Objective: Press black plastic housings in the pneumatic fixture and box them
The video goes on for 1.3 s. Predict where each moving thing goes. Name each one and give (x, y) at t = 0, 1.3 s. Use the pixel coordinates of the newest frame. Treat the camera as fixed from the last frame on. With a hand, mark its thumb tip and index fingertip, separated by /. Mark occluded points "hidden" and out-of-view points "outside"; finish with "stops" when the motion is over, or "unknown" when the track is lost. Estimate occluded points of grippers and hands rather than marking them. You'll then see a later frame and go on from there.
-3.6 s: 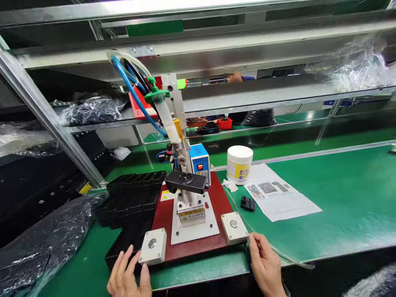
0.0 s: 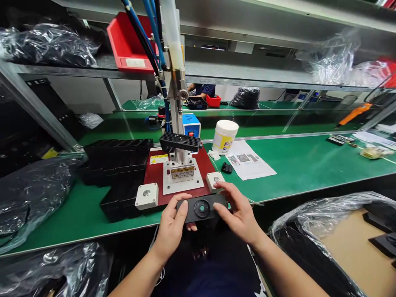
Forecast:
black plastic housing shell: (202, 208) (181, 132)
left hand: (187, 202)/(189, 198) (168, 120)/(171, 118)
right hand: (217, 204)/(216, 184) (189, 142)/(189, 138)

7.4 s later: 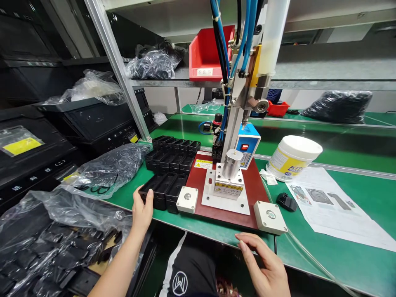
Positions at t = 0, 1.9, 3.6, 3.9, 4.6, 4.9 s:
black ribbed plastic cover: hidden hidden hidden hidden (219, 237) (235, 173)
right hand: (243, 245)/(238, 242) (227, 238)/(223, 235) unknown

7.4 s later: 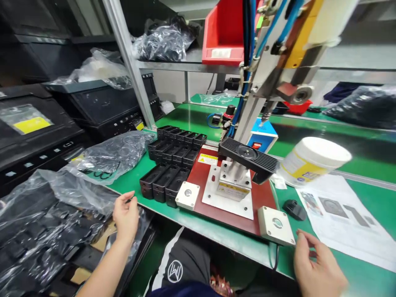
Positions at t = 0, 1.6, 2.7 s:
black ribbed plastic cover: (247, 157) (247, 157) (233, 159)
left hand: (135, 197)/(131, 194) (115, 179)/(114, 181) (249, 172)/(264, 150)
right hand: (301, 237)/(300, 232) (292, 239)/(290, 232) (296, 241)/(290, 237)

